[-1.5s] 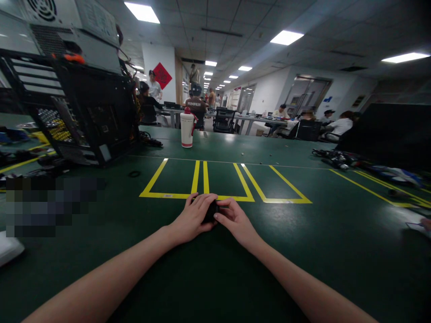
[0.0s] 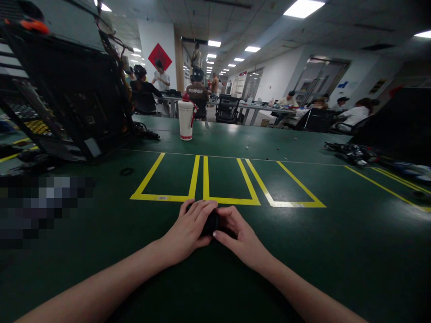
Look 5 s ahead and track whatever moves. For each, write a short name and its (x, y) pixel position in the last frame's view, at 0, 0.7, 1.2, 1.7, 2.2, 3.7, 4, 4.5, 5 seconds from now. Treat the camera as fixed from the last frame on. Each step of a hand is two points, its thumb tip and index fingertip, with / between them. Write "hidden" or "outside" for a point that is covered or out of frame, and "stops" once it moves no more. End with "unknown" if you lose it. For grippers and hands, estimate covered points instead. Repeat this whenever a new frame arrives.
black computer mouse: (210, 222) (209, 220) (209, 219) (209, 220) (209, 221) (202, 232) stops
left hand: (210, 235)/(220, 206) (211, 232)/(220, 205) (210, 232)/(220, 204) (208, 233)/(219, 205) (209, 233)/(219, 205) (202, 246)/(214, 217) stops
right hand: (217, 234)/(215, 215) (217, 227)/(217, 215) (218, 225)/(217, 213) (218, 226)/(216, 213) (218, 228)/(215, 211) (211, 245)/(209, 232) (211, 247)/(208, 226) (212, 245)/(209, 224) (211, 245)/(209, 222)

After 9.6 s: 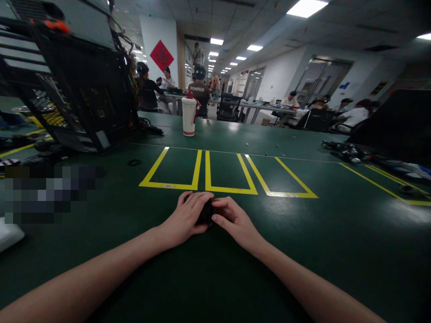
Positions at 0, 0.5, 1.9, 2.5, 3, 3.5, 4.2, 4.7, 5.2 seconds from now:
right hand: (215, 219)/(213, 207) (215, 221)/(214, 208) (214, 222)/(212, 203) stops

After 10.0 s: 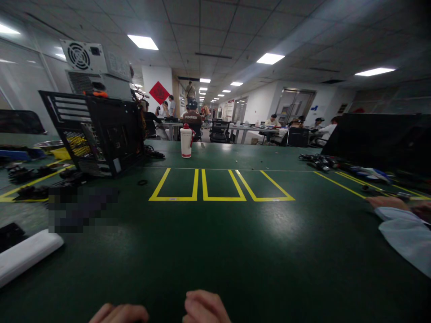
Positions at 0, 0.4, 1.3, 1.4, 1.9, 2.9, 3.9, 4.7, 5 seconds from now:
black computer mouse: hidden hidden hidden (146, 249) (204, 208) (208, 210) stops

